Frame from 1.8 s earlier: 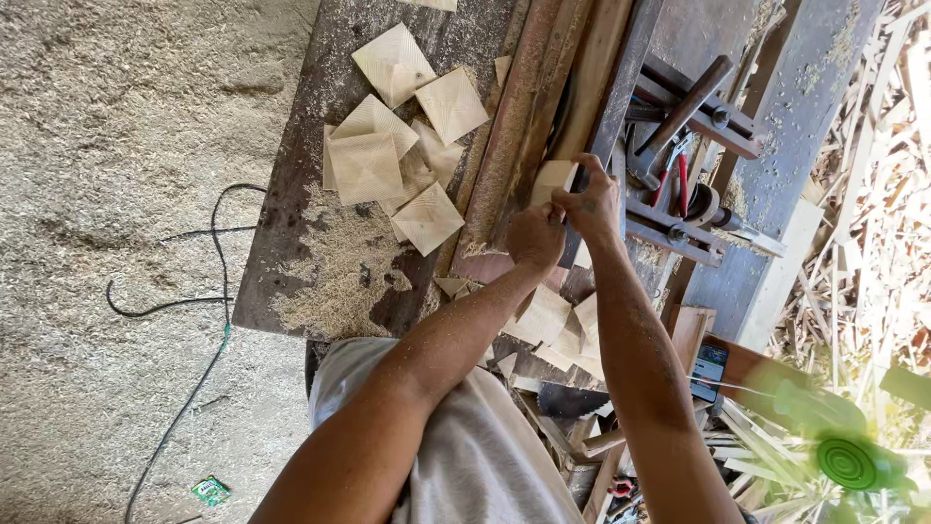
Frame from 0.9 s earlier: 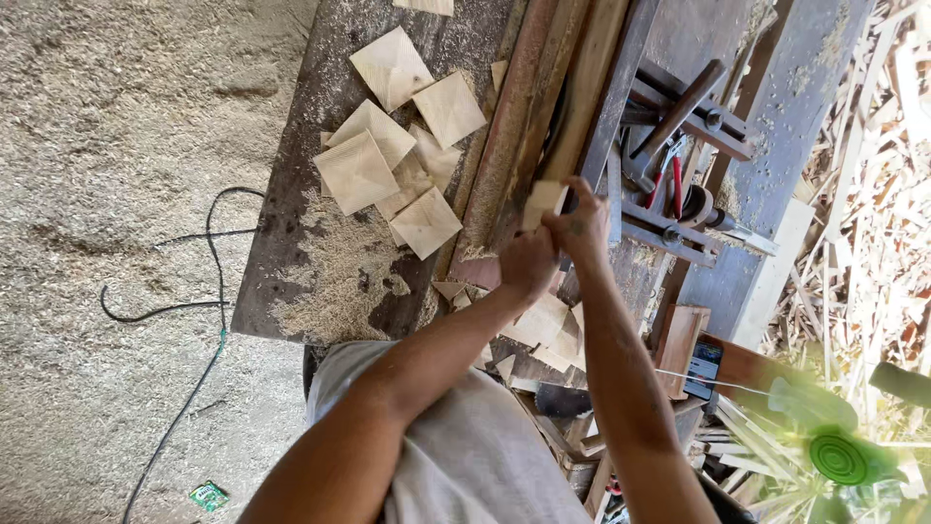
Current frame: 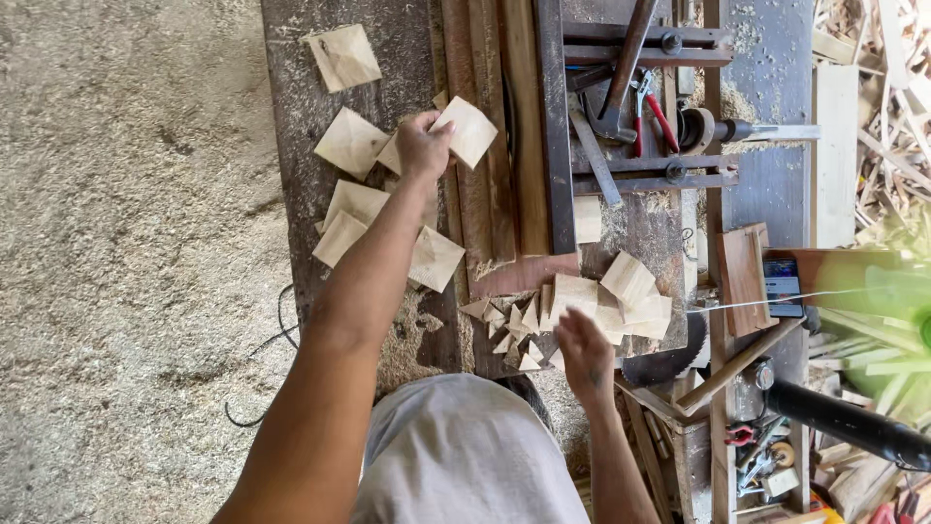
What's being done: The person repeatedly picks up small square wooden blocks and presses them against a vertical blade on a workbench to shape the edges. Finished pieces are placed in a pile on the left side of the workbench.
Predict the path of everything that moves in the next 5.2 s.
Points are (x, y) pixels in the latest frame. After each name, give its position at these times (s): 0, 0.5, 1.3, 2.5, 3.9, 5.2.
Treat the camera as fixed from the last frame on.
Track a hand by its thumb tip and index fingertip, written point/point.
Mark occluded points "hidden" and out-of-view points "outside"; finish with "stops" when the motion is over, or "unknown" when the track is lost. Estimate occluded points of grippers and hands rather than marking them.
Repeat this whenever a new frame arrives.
square wooden block with faceted face: (465, 131) (452, 251) (515, 229) (505, 183) (500, 262) (502, 164)
left hand: (451, 124)/(442, 116) (438, 249)/(440, 233) (524, 275)/(518, 272) (509, 208)/(505, 213) (485, 256)/(484, 268) (499, 183)/(504, 192)
right hand: (561, 327)/(570, 309) (570, 383)/(565, 384) (510, 248)/(517, 216) (494, 193)/(501, 152) (497, 296)/(508, 278) (493, 167)/(497, 130)

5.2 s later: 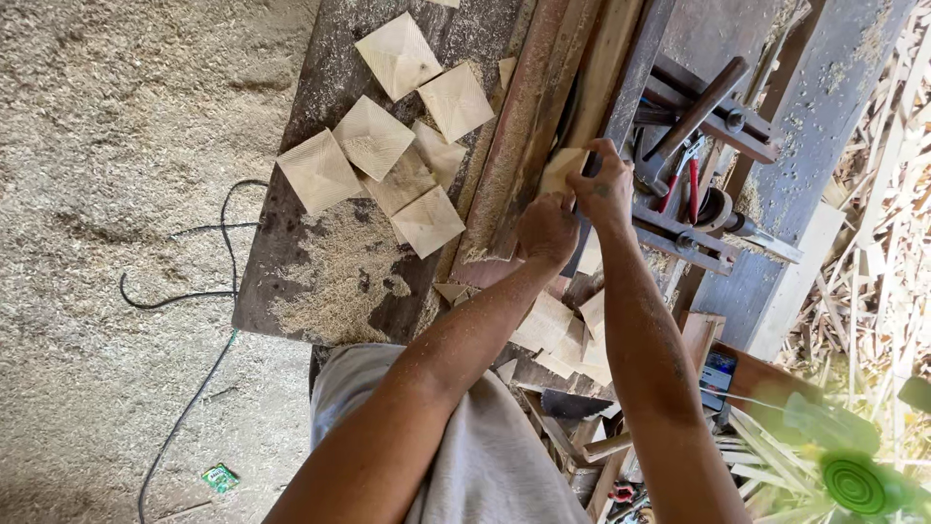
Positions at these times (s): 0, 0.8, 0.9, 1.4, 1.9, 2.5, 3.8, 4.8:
square wooden block with faceted face: (563, 173) (528, 246) (485, 207) (433, 168) stops
square wooden block: hidden hidden hidden (623, 343) (564, 321) (538, 309) (529, 218) (546, 272)
left hand: (568, 197)/(565, 208) (519, 277)/(520, 274) (475, 242)/(474, 234) (575, 354)/(572, 331) (536, 321)/(529, 319) (526, 306)/(528, 255) (525, 201)/(532, 170) (550, 289)/(542, 291)
right hand: (571, 179)/(592, 144) (595, 266)/(619, 247) (607, 290)/(634, 278) (572, 348)/(638, 323) (581, 320)/(592, 303) (565, 295)/(571, 274) (560, 440)/(561, 433) (546, 272)/(569, 241)

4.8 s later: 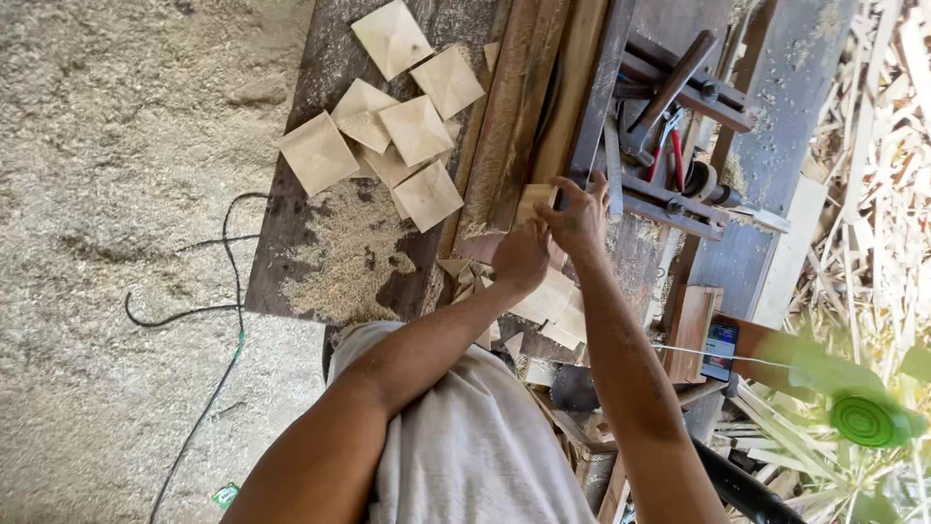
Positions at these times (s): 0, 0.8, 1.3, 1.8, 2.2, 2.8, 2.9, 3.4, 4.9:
square wooden block: (537, 205) (553, 143) (563, 123) (526, 252) (513, 230) (504, 212) (515, 210) (537, 214) (552, 236)
left hand: (543, 227)/(535, 233) (559, 144)/(558, 166) (566, 129)/(563, 140) (517, 220)/(513, 237) (506, 213)/(501, 186) (506, 206)/(502, 202) (520, 208)/(512, 204) (551, 228)/(537, 232) (550, 251)/(555, 251)
right hand: (538, 212)/(555, 180) (558, 138)/(575, 103) (564, 119)/(580, 86) (537, 252)/(542, 242) (541, 275)/(551, 260) (566, 321)/(570, 314) (573, 281)/(585, 270) (548, 205)/(560, 180) (604, 233)/(614, 223)

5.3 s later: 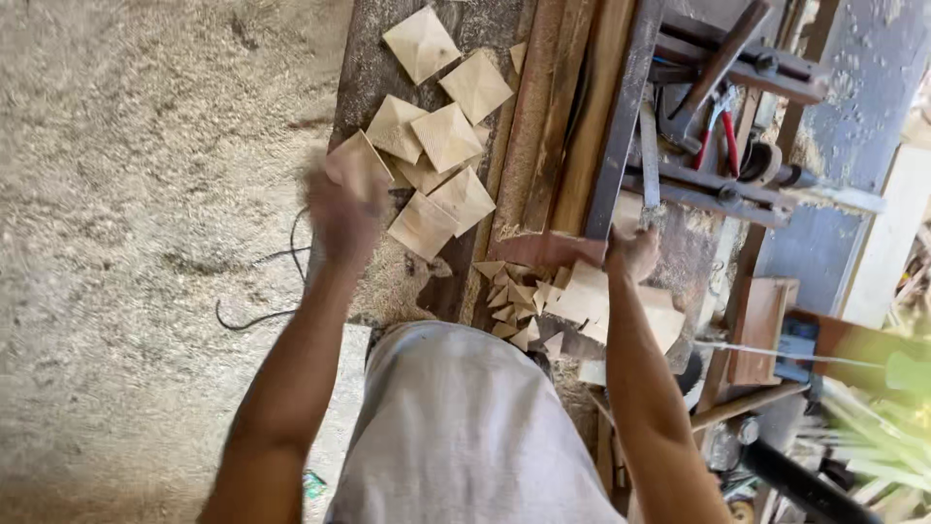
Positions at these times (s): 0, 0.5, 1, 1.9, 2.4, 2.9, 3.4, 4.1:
square wooden block: (627, 215) (582, 233) (471, 195) (528, 214) (511, 176) (508, 156) (513, 120) (513, 171)
square wooden block with faceted face: (359, 163) (324, 210) stops
left hand: (380, 178)/(332, 152) (438, 246)/(426, 224) (463, 202)/(447, 178) (524, 239)/(505, 226) (521, 198)/(519, 220) (520, 171)/(518, 191) (524, 133)/(528, 150) (517, 191)/(523, 213)
right hand: (610, 225)/(645, 227) (589, 259)/(592, 248) (546, 298)/(541, 314) (541, 204)/(553, 185) (515, 182)/(526, 149) (511, 159)/(523, 121) (517, 122)/(529, 84) (519, 185)/(534, 148)

